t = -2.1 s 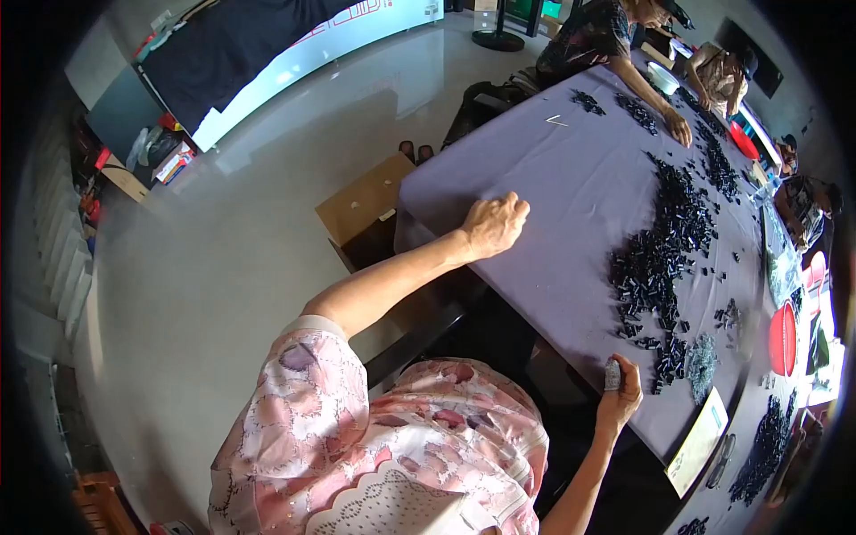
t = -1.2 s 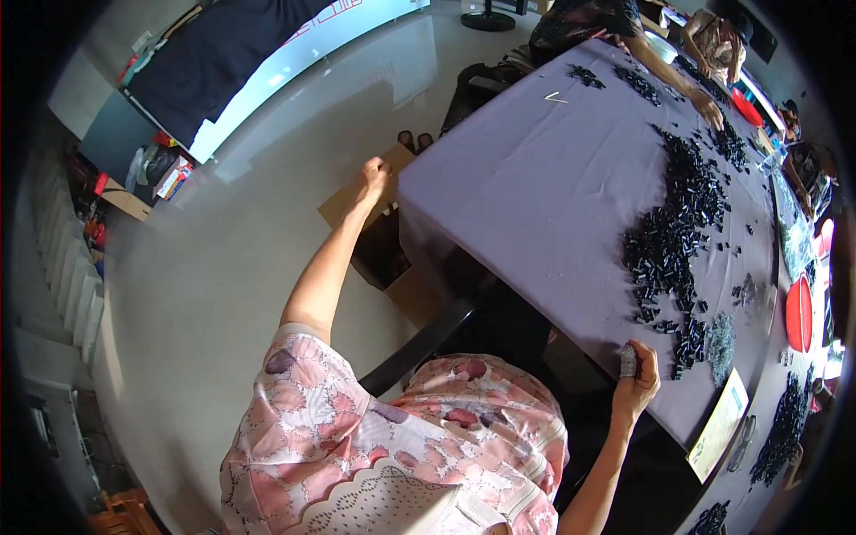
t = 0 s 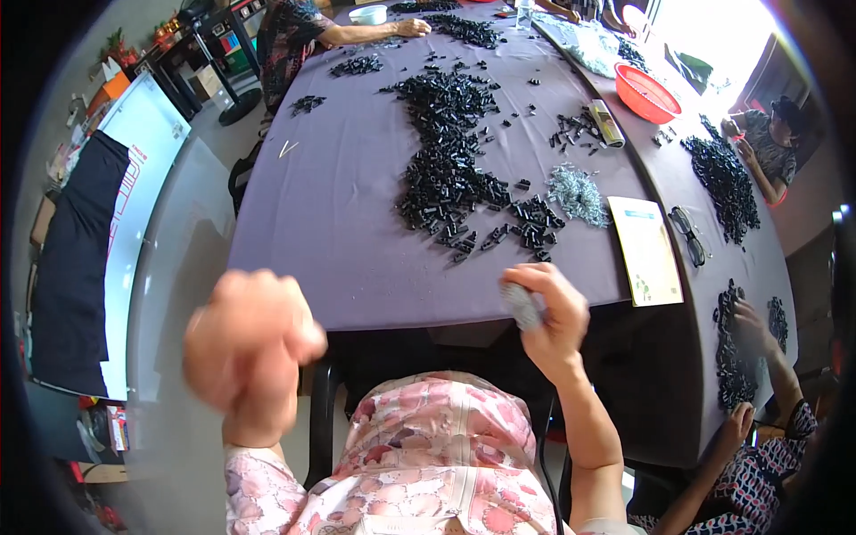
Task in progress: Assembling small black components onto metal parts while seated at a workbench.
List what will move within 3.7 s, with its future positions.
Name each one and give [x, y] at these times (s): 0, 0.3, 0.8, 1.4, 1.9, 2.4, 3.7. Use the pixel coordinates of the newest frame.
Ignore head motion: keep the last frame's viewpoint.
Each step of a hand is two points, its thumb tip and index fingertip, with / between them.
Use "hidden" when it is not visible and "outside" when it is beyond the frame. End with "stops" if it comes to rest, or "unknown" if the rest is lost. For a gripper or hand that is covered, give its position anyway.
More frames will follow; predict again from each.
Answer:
left hand: [287, 348]/[297, 325] outside unknown
right hand: [519, 298]/[512, 275] outside/[713, 534] outside outside/[743, 533] outside unknown

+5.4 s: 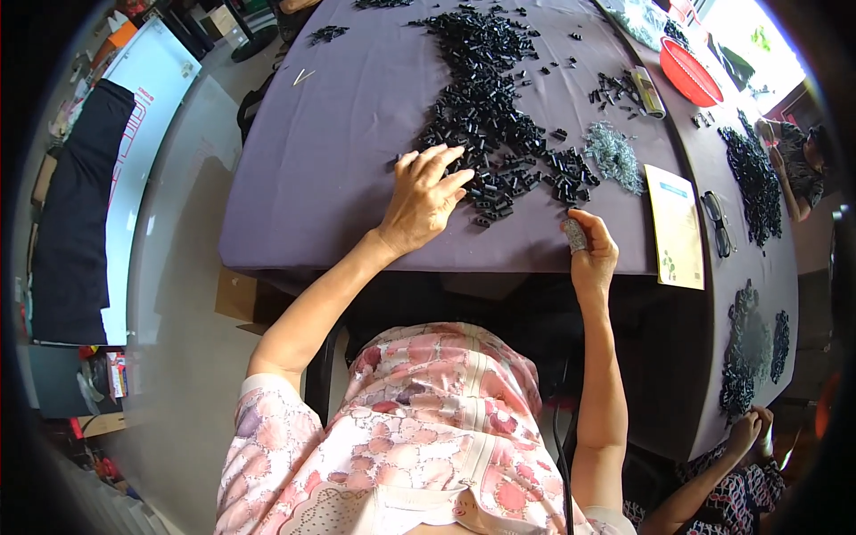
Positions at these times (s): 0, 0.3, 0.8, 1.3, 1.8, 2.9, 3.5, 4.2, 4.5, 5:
left hand: [463, 194]/[471, 176] [481, 229]/[477, 224] [479, 231]/[478, 227] [470, 224]/[485, 212] [474, 225]/[483, 216] [475, 218]/[480, 208] [506, 234]/[511, 231] [499, 230]/[500, 232] [500, 233]/[501, 238] [498, 239]/[496, 244]
right hand: [574, 237]/[571, 215] [572, 237]/[569, 214] [573, 240]/[568, 215] [614, 184]/[610, 173] [609, 180]/[605, 172] [613, 197]/[606, 185] [520, 236]/[514, 220] [509, 241]/[505, 238] [510, 240]/[510, 239] [546, 217]/[546, 219]

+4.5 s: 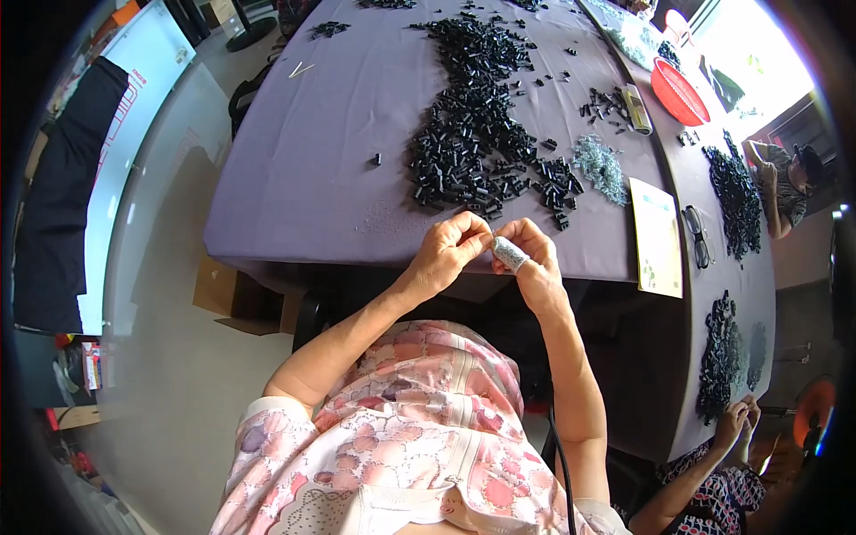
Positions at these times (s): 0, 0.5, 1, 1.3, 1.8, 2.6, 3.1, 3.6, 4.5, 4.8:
left hand: [489, 235]/[489, 240] [486, 241]/[484, 245] [481, 224]/[481, 230] [482, 218]/[482, 227] [482, 226]/[480, 213] [445, 221]/[447, 211] [405, 186]/[404, 180] [465, 220]/[468, 214] [431, 178]/[432, 170] [399, 180]/[399, 176]
right hand: [498, 242]/[498, 241] [533, 222]/[533, 224] [539, 222]/[541, 201] [499, 244]/[489, 223] [495, 244]/[487, 232] [525, 227]/[524, 218] stops

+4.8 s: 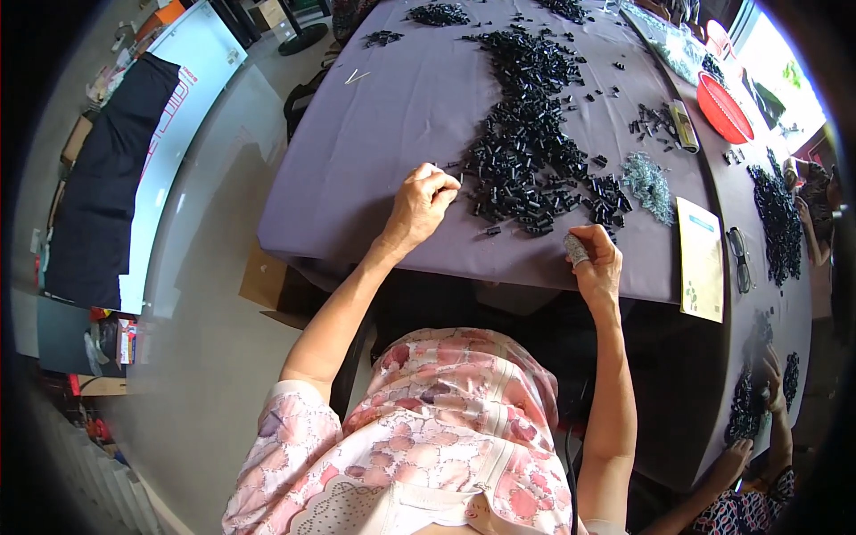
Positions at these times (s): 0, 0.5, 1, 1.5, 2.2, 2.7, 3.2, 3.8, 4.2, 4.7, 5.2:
small black plastic tube: hidden hidden hidden hidden [504, 227] [522, 250] [525, 259] [488, 210] [416, 180] stops
left hand: [453, 189]/[454, 185] [440, 187]/[441, 179] [464, 195]/[467, 188] [485, 231]/[480, 226] [498, 231]/[505, 218] [512, 237]/[515, 236] [519, 255]/[522, 252] [482, 213]/[485, 209] [404, 180]/[409, 175] stops
right hand: [575, 249]/[572, 233] [577, 249]/[572, 232] [574, 252]/[571, 235] [572, 249]/[571, 234] [558, 261]/[555, 239] [540, 274]/[535, 251] [528, 272]/[532, 257] [521, 268]/[528, 261] [539, 266]/[533, 259] [545, 267]/[533, 255] [540, 267]/[525, 251]

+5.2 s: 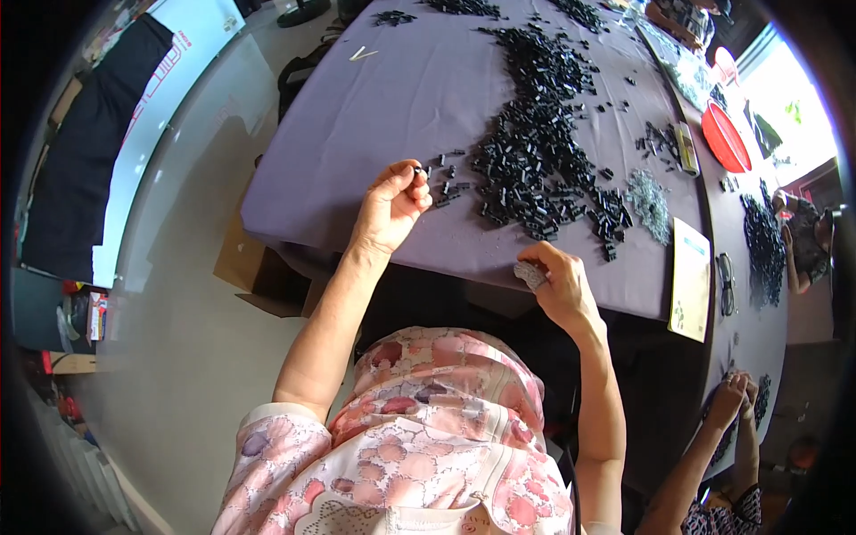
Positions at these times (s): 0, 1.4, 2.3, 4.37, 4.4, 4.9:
small black plastic tube: [419, 170] [417, 171] [413, 171] [522, 247] stops
left hand: [405, 168]/[415, 164] [405, 170]/[415, 165] [404, 171]/[414, 165] [511, 240]/[517, 236] [512, 241]/[517, 237] [516, 246]/[520, 242]
right hand: [540, 274]/[527, 256] [566, 261]/[566, 226] [538, 248]/[558, 215] [534, 265]/[539, 245] stops

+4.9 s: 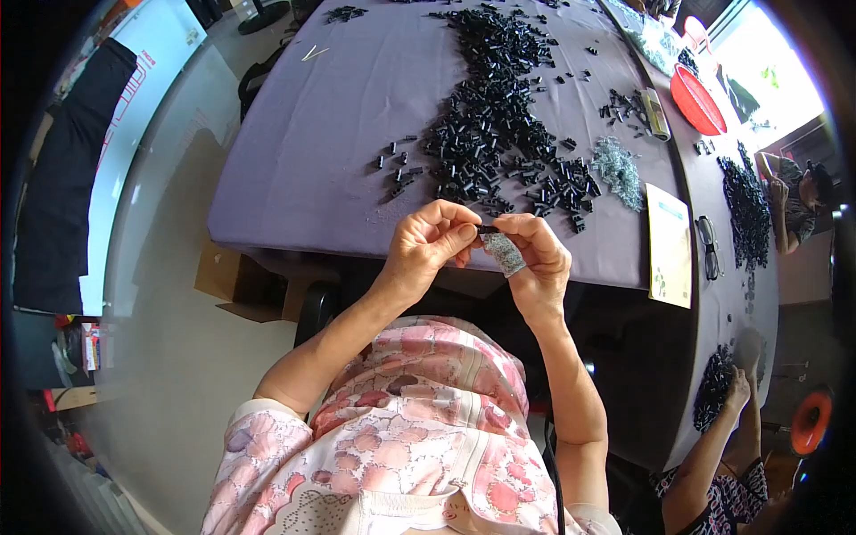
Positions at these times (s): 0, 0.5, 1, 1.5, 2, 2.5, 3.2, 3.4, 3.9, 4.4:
small black plastic tube: [477, 229] [476, 229] [479, 239] [473, 230] [482, 248] [485, 251] [472, 241] [457, 237] [396, 220] [270, 191]
small black plastic cap: [490, 229] [488, 233] [483, 243] [476, 241] [483, 259] [486, 261] [472, 248] [457, 243] [394, 226] [267, 197]
left hand: [470, 226]/[475, 222] [473, 234]/[478, 220] [471, 238]/[481, 226] [465, 227]/[468, 203] [475, 239]/[477, 205] [475, 244]/[479, 211] [463, 229]/[463, 203] [386, 180]/[382, 175] [352, 165]/[345, 161] outside/[472, 490]
right hand: [493, 248]/[497, 227] [497, 252]/[498, 232] [511, 269]/[492, 240] [488, 262]/[486, 232] [463, 272]/[469, 233] [467, 275]/[471, 241] [471, 263]/[475, 220] [510, 235]/[513, 210] [565, 217]/[563, 202] [564, 215]/[563, 201]

